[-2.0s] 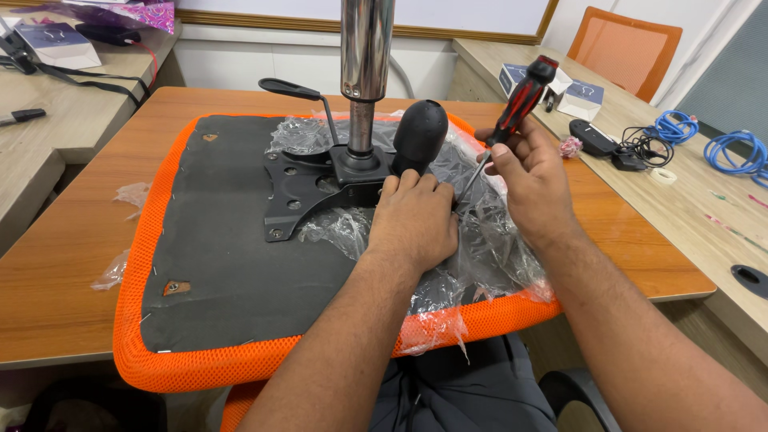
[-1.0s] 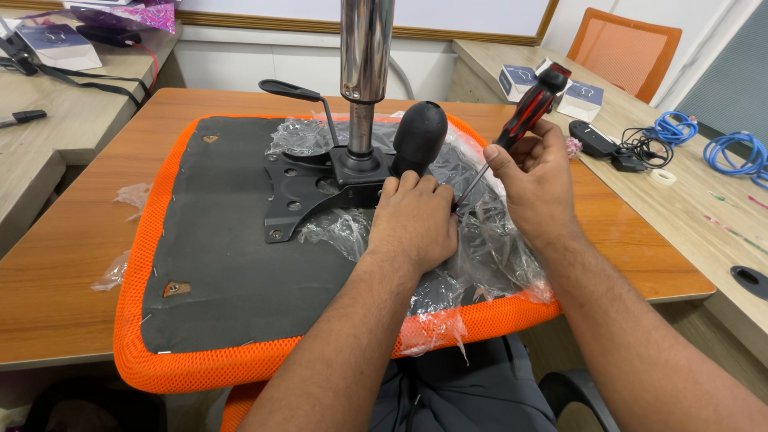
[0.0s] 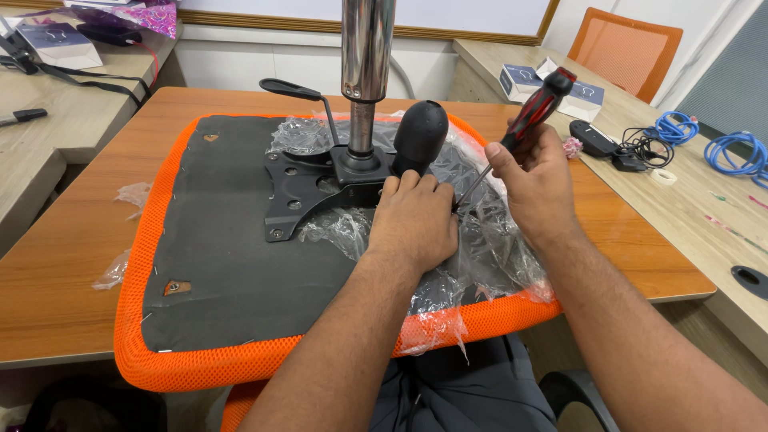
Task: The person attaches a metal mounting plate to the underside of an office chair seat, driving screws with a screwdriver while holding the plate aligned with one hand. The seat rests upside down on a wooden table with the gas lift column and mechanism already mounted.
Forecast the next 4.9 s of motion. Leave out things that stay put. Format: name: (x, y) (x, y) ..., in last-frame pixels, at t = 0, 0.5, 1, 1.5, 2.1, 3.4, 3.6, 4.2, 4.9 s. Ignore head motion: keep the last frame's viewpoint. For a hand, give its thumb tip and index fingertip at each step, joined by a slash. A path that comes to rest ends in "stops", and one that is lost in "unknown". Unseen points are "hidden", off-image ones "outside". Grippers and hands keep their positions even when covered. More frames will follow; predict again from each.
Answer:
right hand: (492, 148)/(510, 124) (502, 145)/(512, 117) (498, 147)/(509, 114) (500, 147)/(510, 115) (494, 145)/(504, 115) (489, 150)/(492, 123) (490, 148)/(511, 122) (500, 150)/(506, 116) (484, 154)/(501, 122)

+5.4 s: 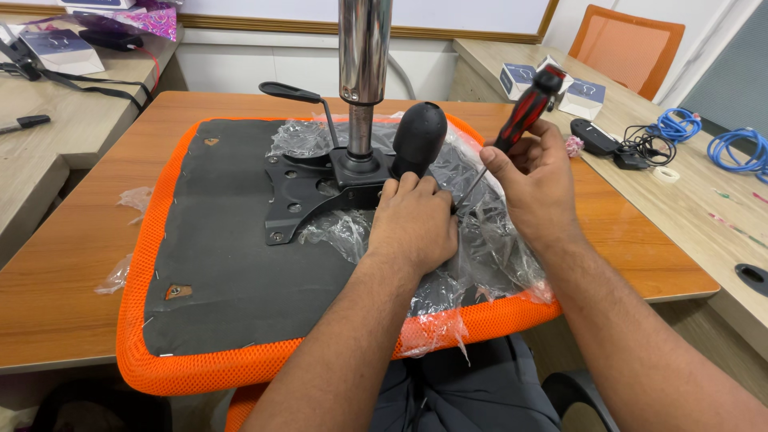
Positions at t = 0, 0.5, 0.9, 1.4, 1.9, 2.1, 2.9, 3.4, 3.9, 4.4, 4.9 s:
right hand: (486, 150)/(514, 121) (490, 153)/(513, 122) (489, 151)/(514, 122) (493, 148)/(512, 125) (484, 150)/(502, 124) (499, 148)/(505, 121) (490, 148)/(504, 122) (490, 149)/(505, 118) (483, 156)/(493, 120) (484, 153)/(497, 128) (482, 156)/(499, 128)

